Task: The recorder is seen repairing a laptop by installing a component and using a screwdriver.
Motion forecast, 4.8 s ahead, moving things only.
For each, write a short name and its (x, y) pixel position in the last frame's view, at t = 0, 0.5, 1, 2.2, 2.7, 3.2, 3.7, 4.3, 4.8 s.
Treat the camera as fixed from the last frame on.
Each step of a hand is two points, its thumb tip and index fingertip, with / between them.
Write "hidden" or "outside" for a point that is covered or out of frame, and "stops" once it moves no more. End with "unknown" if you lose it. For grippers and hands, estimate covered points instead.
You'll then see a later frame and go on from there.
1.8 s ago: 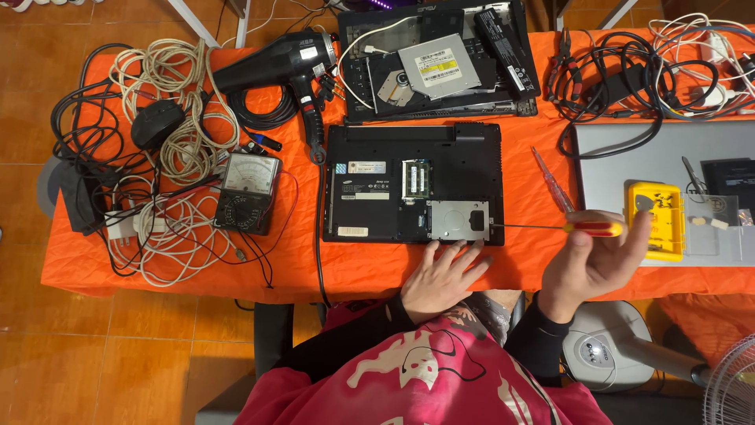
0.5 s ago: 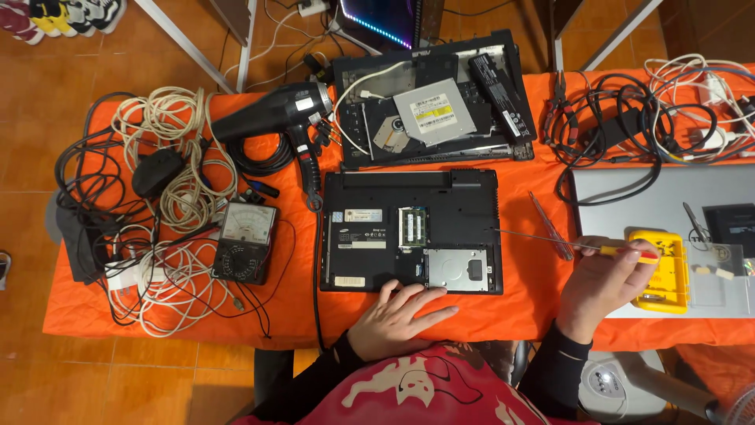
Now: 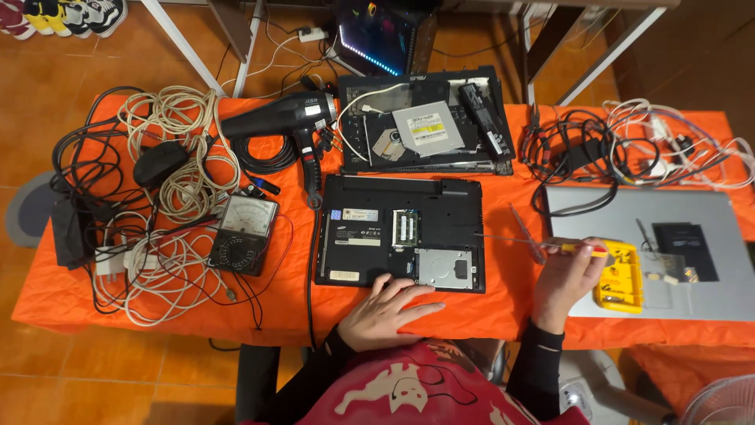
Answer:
long screwdriver with yellow and red handle: (557, 246) (555, 245) (546, 242) (557, 248) (567, 231) (565, 233) (566, 236) stops
left hand: (424, 344)/(440, 306) (419, 334)/(435, 309) (422, 337)/(441, 314) (431, 322)/(450, 303) (430, 318)/(451, 300) stops
right hand: (590, 249)/(586, 244) (592, 250)/(582, 245) (574, 258)/(570, 247) (546, 252)/(553, 252) (559, 239)/(567, 236) (566, 244)/(573, 239) (569, 248)/(573, 246) (577, 251)/(578, 250) (575, 251)/(577, 250)

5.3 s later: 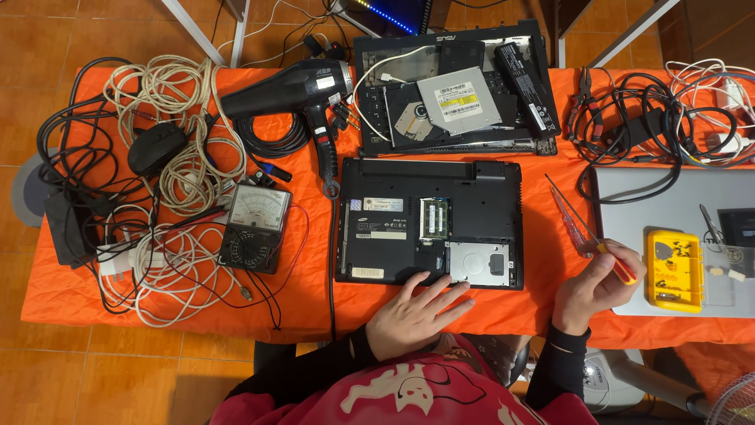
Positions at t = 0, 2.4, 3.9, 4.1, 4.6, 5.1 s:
long screwdriver with yellow and red handle: (596, 240) hidden (742, 381) (741, 378) (736, 377) (730, 375)
left hand: (441, 323)/(470, 300) (438, 323)/(466, 293) (411, 291)/(421, 287) (416, 299)/(419, 288) (409, 307)/(409, 293) (418, 323)/(416, 293)

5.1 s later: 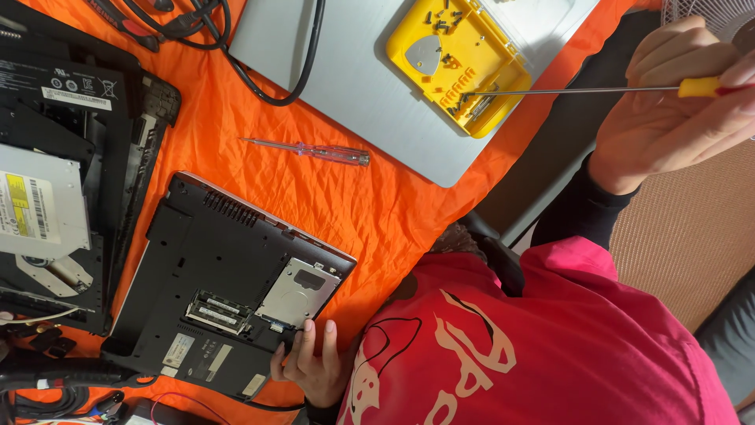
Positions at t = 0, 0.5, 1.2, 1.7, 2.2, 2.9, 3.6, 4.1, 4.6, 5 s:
long screwdriver with yellow and red handle: (658, 89) (658, 88) (687, 76) (688, 72) (716, 77) (692, 100) (710, 90) outside outside (464, 88)
left hand: (357, 331)/(329, 323) (359, 329)/(331, 322) (338, 324)/(335, 313) (337, 320)/(338, 304) (342, 319)/(338, 301) (358, 323)/(341, 304) (319, 325)/(340, 301) (354, 330)/(351, 323) (377, 317)/(339, 320) (359, 317)/(346, 322)
right hand: (754, 111)/(705, 76) (754, 114)/(709, 72) outside/(736, 70) outside/(750, 53) outside outside/(754, 77) outside outside outside (540, 95)/(519, 65)

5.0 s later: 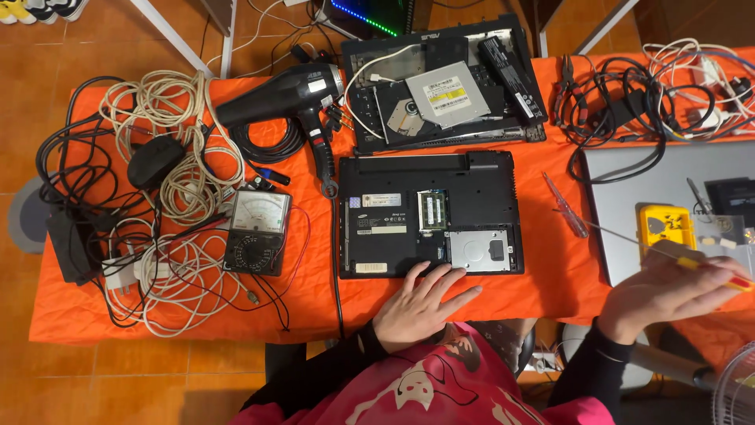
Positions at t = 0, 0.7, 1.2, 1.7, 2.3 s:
long screwdriver with yellow and red handle: (667, 254) (581, 230) (575, 226) (567, 226) (567, 224)
right hand: (709, 277)/(699, 265) (628, 235)/(609, 232) (620, 230)/(601, 226) (615, 228)/(595, 224) (613, 228)/(596, 225)

